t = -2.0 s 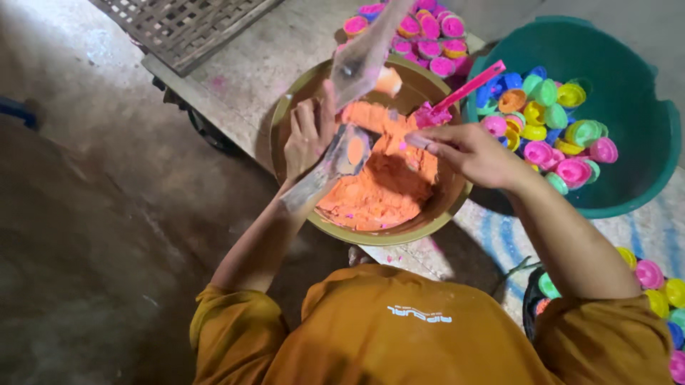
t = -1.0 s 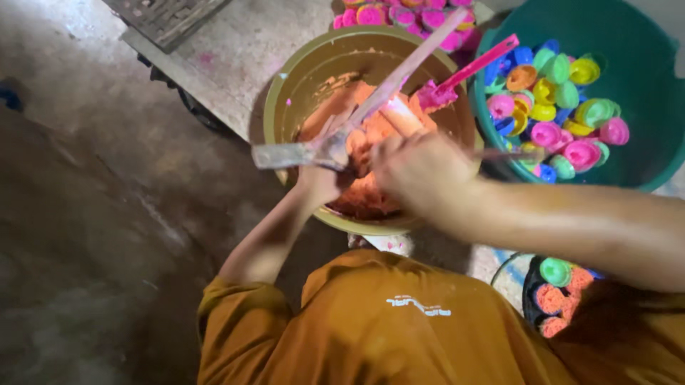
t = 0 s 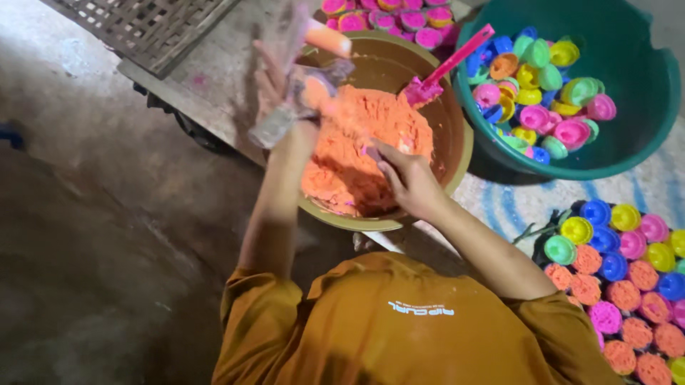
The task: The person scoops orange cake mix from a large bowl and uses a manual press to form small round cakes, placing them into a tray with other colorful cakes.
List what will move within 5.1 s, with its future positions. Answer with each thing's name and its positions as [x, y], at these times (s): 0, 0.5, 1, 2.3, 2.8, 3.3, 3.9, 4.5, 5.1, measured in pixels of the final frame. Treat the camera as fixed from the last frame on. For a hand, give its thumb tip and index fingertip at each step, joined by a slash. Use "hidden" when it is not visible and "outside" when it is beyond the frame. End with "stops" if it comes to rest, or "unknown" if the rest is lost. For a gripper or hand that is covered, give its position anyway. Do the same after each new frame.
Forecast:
wooden hand press with brass tube: [303, 83] [495, 175] [635, 304] outside stops
thin knife-like spatula: [367, 148] [360, 132] stops
round black tray of colorful cake molds: [621, 287] [621, 287] [621, 287] [567, 281] [596, 284] [579, 275] [571, 251] [588, 259] [554, 271]
left hand: [309, 90]/[269, 54] [451, 222]/[467, 204] [606, 276]/[600, 268] [460, 253]/[456, 243] [481, 239]/[487, 235] [549, 199]/[552, 204] [561, 174]/[565, 176] [615, 176]/[607, 176] [618, 255]/[642, 245]
right hand: [386, 164]/[380, 141] [613, 136]/[604, 77] outside [672, 379]/outside outside outside [631, 356]/[632, 361] [546, 345]/[544, 354] outside

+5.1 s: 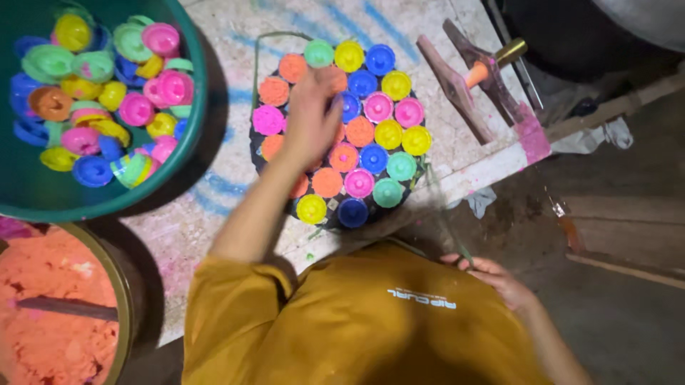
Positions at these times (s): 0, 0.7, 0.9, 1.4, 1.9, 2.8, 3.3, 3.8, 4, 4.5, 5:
wooden hand press with brass tube: [477, 74] [469, 69] [413, 117] [337, 190] [311, 196] [310, 195] [305, 184] [324, 175] [337, 156] [361, 187] [340, 186]
round black tray of colorful cake molds: [340, 137] [333, 156] stops
left hand: [334, 106]/[332, 80] [335, 199]/[329, 182] [292, 199]/[294, 157] [257, 226]/[253, 201] [240, 214]/[243, 203] [226, 201]/[236, 191] [216, 190]/[233, 177] [287, 193]/[296, 177] [307, 217]/[281, 192] [257, 188]/[286, 178] [254, 191]/[279, 189]
right hand: [468, 270]/[457, 261] [469, 116]/[503, 68] [454, 162]/[433, 153] [405, 161]/[398, 168] [358, 175]/[387, 185] [348, 178]/[376, 191] [349, 169]/[373, 178] [372, 176]/[370, 181] [388, 166]/[383, 172] [399, 164]/[415, 189] [379, 173]/[401, 180]

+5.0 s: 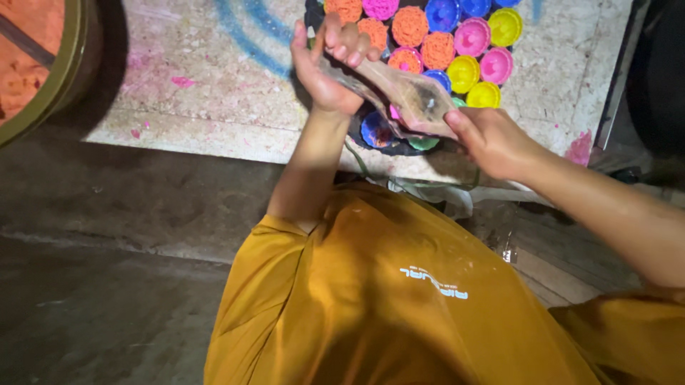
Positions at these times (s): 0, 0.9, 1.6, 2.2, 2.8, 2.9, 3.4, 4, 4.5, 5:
wooden hand press with brass tube: [402, 98] [406, 95] [410, 93] [471, 58] outside outside outside outside outside outside
thin knife-like spatula: [19, 38] [19, 38] [19, 38] [19, 38] [19, 38] [19, 38] [19, 38] outside outside outside
left hand: [296, 25]/[328, 48] [298, 17]/[330, 42] [334, 61]/[377, 79] [360, 152]/[367, 116] outside/[354, 366] outside/[296, 370] outside outside outside outside
right hand: [449, 117]/[454, 143] [450, 111]/[456, 135] [460, 111]/[466, 135] [511, 101]/[473, 117] outside/[399, 339] outside/[362, 382] outside/[49, 351] outside outside outside

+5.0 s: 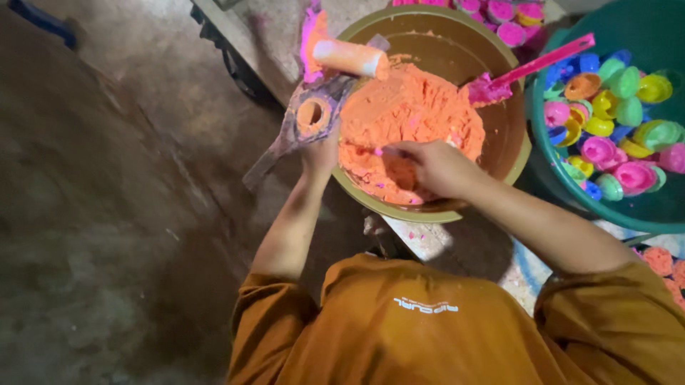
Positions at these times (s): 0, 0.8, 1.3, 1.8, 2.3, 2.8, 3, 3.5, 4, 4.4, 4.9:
wooden hand press with brass tube: [316, 94] [379, 127] [371, 128] [382, 154] [375, 137] [382, 103] [387, 98] [339, 47] [600, 283] [633, 361] outside
thin knife-like spatula: [383, 152] [521, 171] [520, 171] [507, 191] [497, 190] [431, 174] [425, 148] [444, 146] [432, 119] stops
left hand: [338, 113]/[317, 90] [400, 166]/[393, 128] [391, 169]/[386, 132] [397, 182]/[401, 158] [390, 173]/[382, 142] [398, 122]/[377, 82] [398, 119]/[373, 72] [369, 99]/[361, 72] [537, 290]/[551, 266] [605, 379]/[613, 362] outside
right hand: [405, 168]/[397, 149] [543, 193]/[535, 179] [558, 199]/[546, 185] [507, 219]/[501, 204] [511, 214]/[507, 199] [454, 199]/[445, 172] [452, 177]/[448, 151] [464, 171]/[456, 141] outside outside outside

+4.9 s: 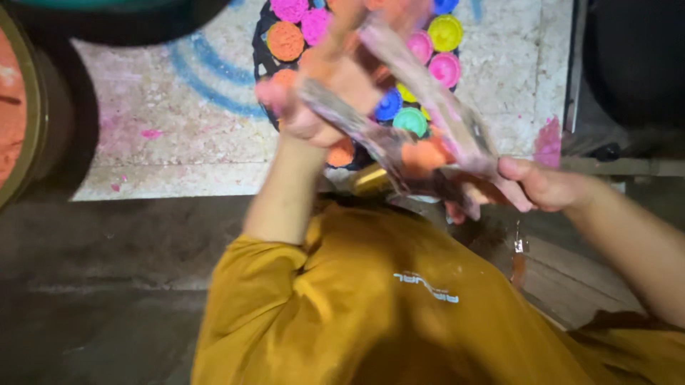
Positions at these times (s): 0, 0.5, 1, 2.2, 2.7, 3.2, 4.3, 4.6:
wooden hand press with brass tube: [420, 144] [422, 117] [409, 108] [424, 88] [467, 76] [385, 82] [372, 76] [378, 56]
left hand: [326, 117]/outside [347, 59]/[361, 50] [336, 51]/[351, 48] [348, 20]/[382, 25] [385, 115]/[382, 80] [278, 30]/[313, 40] [280, 24]/[306, 39] [283, 0]/[315, 16]
right hand: [514, 160]/[449, 182] [484, 138]/[469, 177] [460, 138]/[460, 167] [481, 115]/[481, 149] [505, 118]/[480, 133] [430, 85]/[447, 127] [415, 80]/[427, 101] [431, 64]/[444, 86]

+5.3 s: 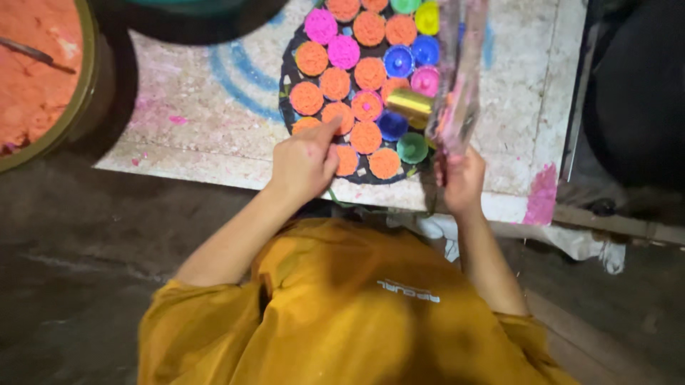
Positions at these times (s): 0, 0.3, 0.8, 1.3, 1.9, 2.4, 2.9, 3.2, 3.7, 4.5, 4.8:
wooden hand press with brass tube: [447, 96] [258, 251] outside outside outside outside outside outside outside outside outside
thin knife-like spatula: [27, 51] [27, 51] [27, 51] [27, 51] outside outside outside outside outside outside outside
left hand: [339, 146]/[344, 110] [365, 238]/[396, 198] outside outside outside outside outside outside outside outside outside
right hand: [461, 150]/[438, 152] [374, 251]/[390, 181] outside outside outside outside outside outside outside outside outside

